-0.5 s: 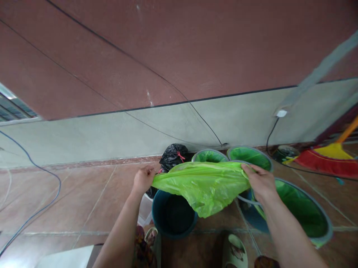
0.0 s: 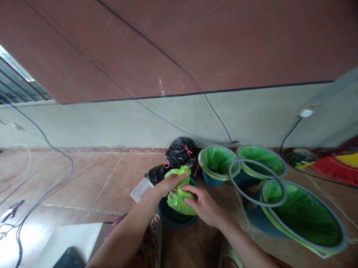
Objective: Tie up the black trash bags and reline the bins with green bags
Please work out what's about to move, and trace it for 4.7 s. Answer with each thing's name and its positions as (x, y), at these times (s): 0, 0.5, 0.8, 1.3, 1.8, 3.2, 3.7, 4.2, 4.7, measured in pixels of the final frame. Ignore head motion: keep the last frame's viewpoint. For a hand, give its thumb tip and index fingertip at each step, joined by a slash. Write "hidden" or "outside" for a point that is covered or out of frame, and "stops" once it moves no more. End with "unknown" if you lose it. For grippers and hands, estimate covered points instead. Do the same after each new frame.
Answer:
green plastic bag: (180, 191) (175, 189) (178, 191) (185, 189) (187, 170) (195, 190) (205, 186) (200, 168) (200, 180)
left hand: (188, 177)/(184, 184) (173, 168)/(173, 170) (188, 187)/(185, 186) (170, 172)/(171, 172) (145, 165)/(146, 164) (195, 205)/(196, 203) (156, 171)/(160, 165) (182, 191)/(182, 192) (191, 198)/(195, 197)
right hand: (186, 200)/(179, 191) (190, 215)/(188, 221) (193, 174)/(191, 180) (204, 179)/(204, 177) (230, 173)/(231, 172) (217, 187)/(211, 181) (236, 174)/(233, 169) (200, 187)/(198, 181) (193, 190)/(187, 186)

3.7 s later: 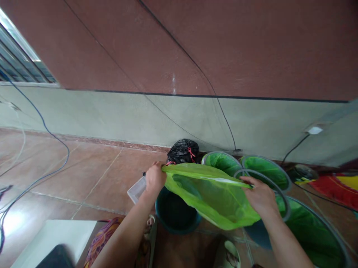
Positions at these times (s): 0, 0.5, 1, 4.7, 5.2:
green plastic bag: (211, 194) (207, 174) (206, 186) (180, 212) (179, 212)
left hand: (160, 172)/(165, 166) (185, 197)/(184, 197) (196, 205)/(200, 204) (157, 220)/(158, 219) (155, 223)/(156, 221)
right hand: (244, 185)/(241, 179) (206, 194)/(203, 187) (199, 197)/(191, 191) (181, 202)/(180, 203) (180, 199)/(179, 202)

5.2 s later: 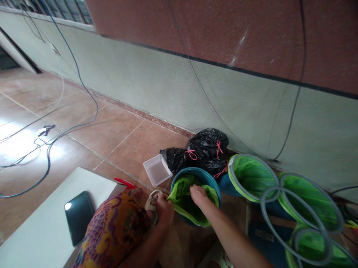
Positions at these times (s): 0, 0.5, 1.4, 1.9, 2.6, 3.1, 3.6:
green plastic bag: (192, 202) (190, 193) (198, 197) (196, 195) stops
left hand: (167, 202)/(168, 201) (160, 198)/(161, 197) (186, 175)/(188, 178) (189, 172)/(190, 170) (184, 165)/(187, 164) (182, 169)/(184, 169) (175, 177)/(174, 178)
right hand: (195, 190)/(192, 190) (224, 178)/(221, 179) (225, 181)/(222, 183) (218, 181)/(214, 182) (214, 175)/(213, 178) (213, 178)/(212, 180) (221, 190)/(218, 191)

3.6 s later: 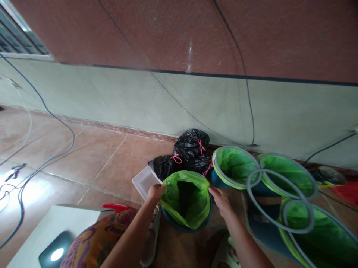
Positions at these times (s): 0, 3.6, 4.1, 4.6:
left hand: (164, 187)/(164, 188) (166, 205)/(167, 205) (169, 204)/(161, 198) unknown
right hand: (210, 188)/(209, 189) (174, 201)/(173, 203) (182, 198)/(181, 192) (189, 187)/(190, 179)

